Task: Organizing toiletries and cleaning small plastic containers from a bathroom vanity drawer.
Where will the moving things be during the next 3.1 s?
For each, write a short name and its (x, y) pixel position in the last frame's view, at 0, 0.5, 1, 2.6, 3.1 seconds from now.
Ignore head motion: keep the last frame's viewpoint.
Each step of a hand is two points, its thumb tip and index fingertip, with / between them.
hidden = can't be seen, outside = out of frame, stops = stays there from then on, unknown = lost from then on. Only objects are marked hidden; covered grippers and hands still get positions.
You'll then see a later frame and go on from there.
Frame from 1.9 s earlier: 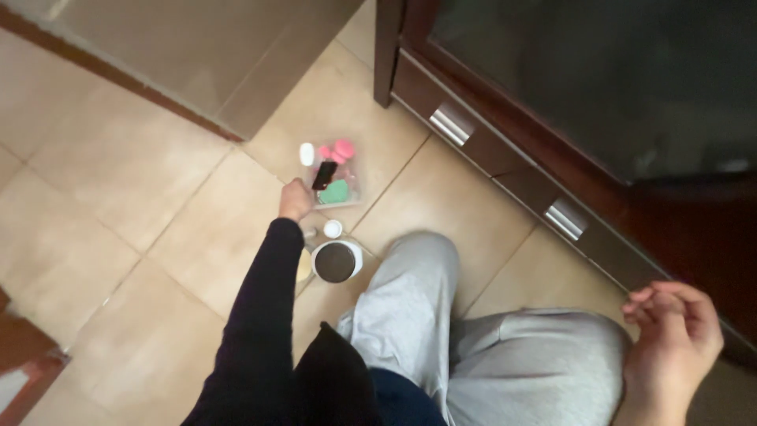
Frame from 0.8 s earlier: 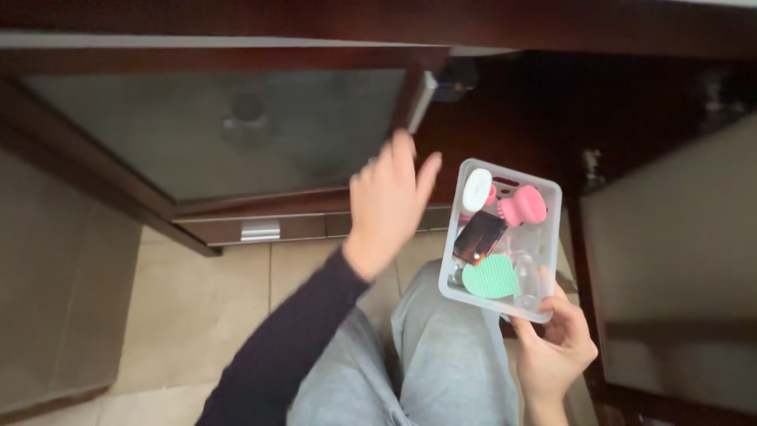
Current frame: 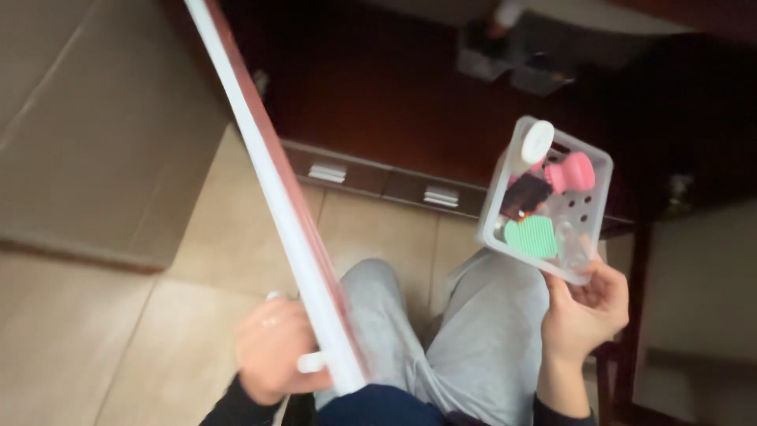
clear plastic basket of toiletries: (546, 201) (434, 120) (431, 66) hidden hidden
left-hinged frosted glass cabinet door: (282, 201) (120, 197) (160, 124) stops
right-hinged frosted glass cabinet door: (700, 319) (700, 319) (700, 319) (700, 319) (734, 242)
left hand: (339, 362)/(316, 349) outside (317, 215)/(315, 194) outside (544, 220)/(563, 223)
right hand: (547, 264)/(581, 264) (434, 167)/(458, 163) (431, 103)/(448, 99) (723, 220)/outside outside

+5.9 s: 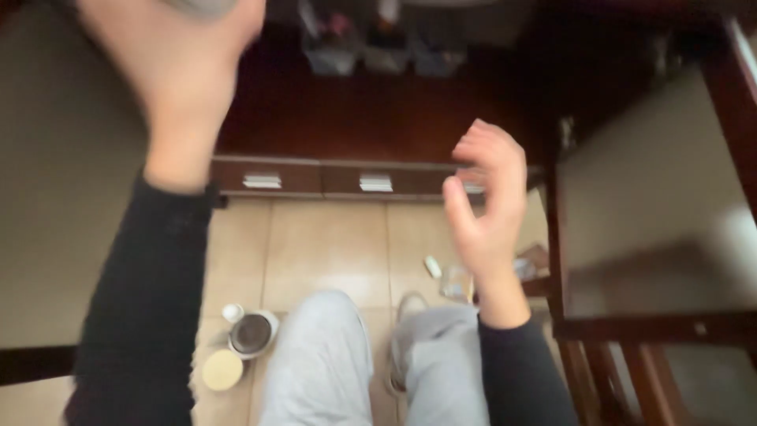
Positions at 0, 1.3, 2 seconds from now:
translucent box with white hinged lid: (203, 7) (387, 291) (374, 287)
blue nail brush: hidden (349, 288) (380, 295)
left hand: (249, 68)/(165, 4) (353, 354)/(323, 268) (351, 353)/(322, 268)
right hand: (444, 184)/(460, 148) (444, 208)/(456, 187) (388, 321)/(388, 292)

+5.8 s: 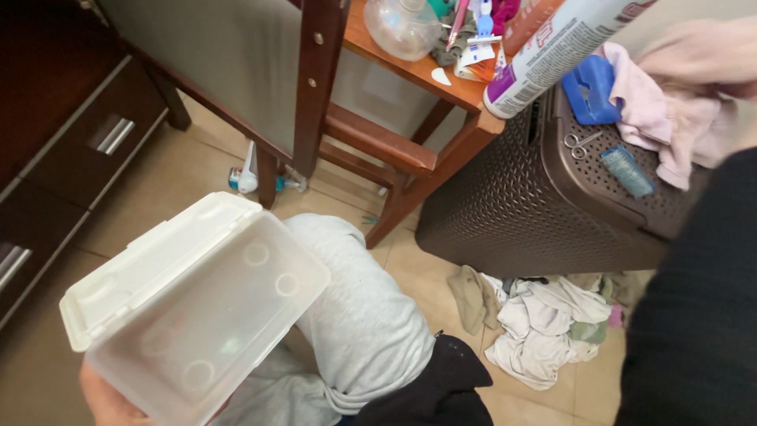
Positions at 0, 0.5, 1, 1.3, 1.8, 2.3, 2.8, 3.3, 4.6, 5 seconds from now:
translucent box with white hinged lid: hidden hidden (178, 295) (145, 308) (119, 292) (154, 253) (16, 296) (11, 309) (0, 354) outside
pale pink towel: hidden hidden (368, 295) (222, 284) (213, 251) (285, 176) (310, 234) (175, 272) (231, 264) (247, 233)

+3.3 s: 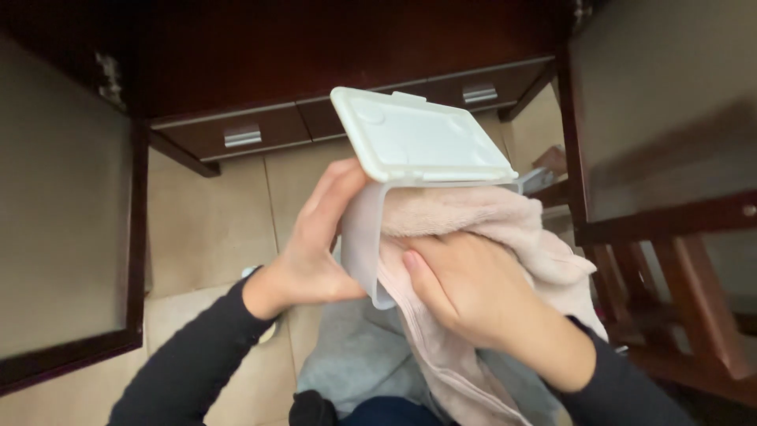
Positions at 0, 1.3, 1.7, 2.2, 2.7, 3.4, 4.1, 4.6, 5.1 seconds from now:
translucent box with white hinged lid: (416, 183) (380, 196) (331, 216) (428, 231) (360, 195) (387, 182) (750, 347) (728, 332) (600, 303)
pale pink towel: (497, 254) (518, 281) (568, 286) (529, 281) (501, 290) (538, 328) outside outside outside
left hand: (395, 273)/(380, 162) (378, 283)/(346, 177) (332, 317)/(249, 173) (381, 283)/(427, 270) (348, 285)/(364, 246) (394, 273)/(312, 193) (582, 391)/(639, 240) (591, 380)/(599, 227) (537, 362)/(507, 249)
right hand: (410, 259)/(400, 249) (443, 270)/(438, 253) (436, 274)/(430, 248) (438, 270)/(425, 237) (473, 290)/(447, 231) (506, 330)/(531, 270) unknown

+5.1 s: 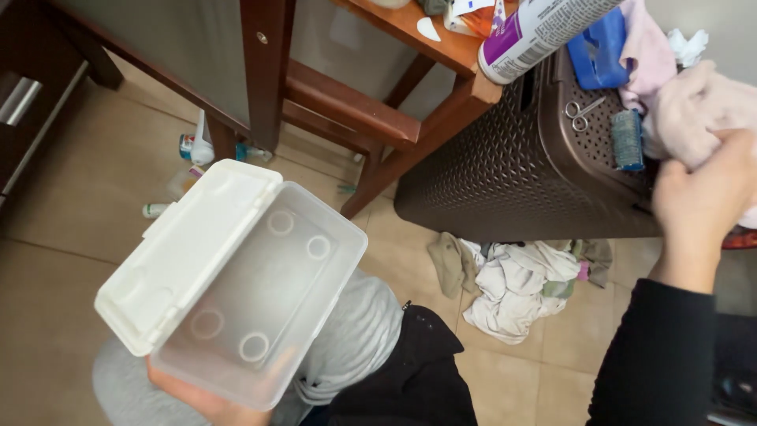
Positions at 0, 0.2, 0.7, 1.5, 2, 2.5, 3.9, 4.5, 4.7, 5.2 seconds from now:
translucent box with white hinged lid: (237, 284) (245, 287) (257, 288) outside stops
blue nail brush: (627, 140) (627, 140) (650, 99) (168, 381) (131, 394) outside (151, 417) (91, 422) outside outside
pale pink towel: (704, 112) (701, 117) (717, 111) (341, 286) (293, 318) (315, 305) (280, 322) (308, 290) (327, 279) (284, 291)
left hand: (299, 340)/(152, 318) (284, 338)/(178, 294) (297, 360)/(175, 321) outside/(193, 376) (222, 373)/(205, 335) (205, 419)/(199, 406) (152, 350)/(228, 337) (174, 351)/(191, 317) (159, 348)/(185, 320) (174, 361)/(188, 311)
right hand: (689, 179)/(708, 162) (616, 139)/(666, 140) (659, 124)/(679, 112) (321, 353)/(324, 282) (278, 356)/(285, 281) (290, 384)/(321, 282) (231, 375)/(231, 299) (313, 385)/(289, 314) (330, 349)/(321, 274) (295, 360)/(273, 286)

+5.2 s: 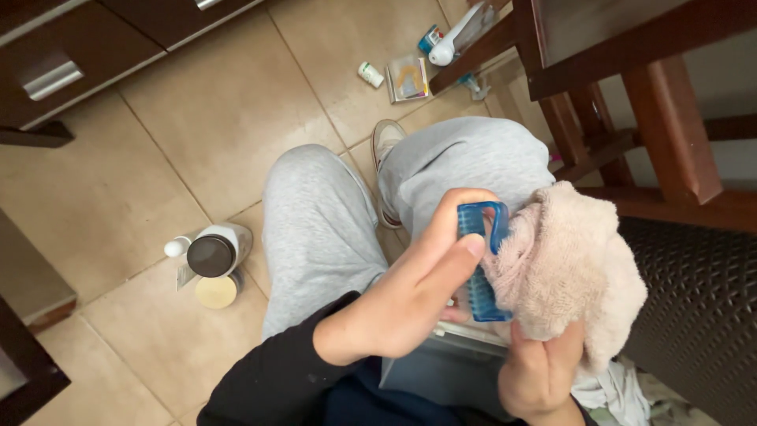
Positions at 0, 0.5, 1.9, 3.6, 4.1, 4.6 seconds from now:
blue nail brush: (483, 260) (512, 268) (456, 246) (476, 224) (492, 269) (495, 273)
pale pink towel: (568, 266) (579, 261) (543, 266) hidden hidden hidden
left hand: (475, 244)/(498, 212) (472, 253)/(499, 233) (423, 189)/(472, 211) (473, 192)/(516, 209) (481, 249)/(497, 214) (352, 224)/(350, 222)
right hand: (519, 325)/(550, 250) (606, 341)/(552, 229) (520, 342)/(483, 267) unknown

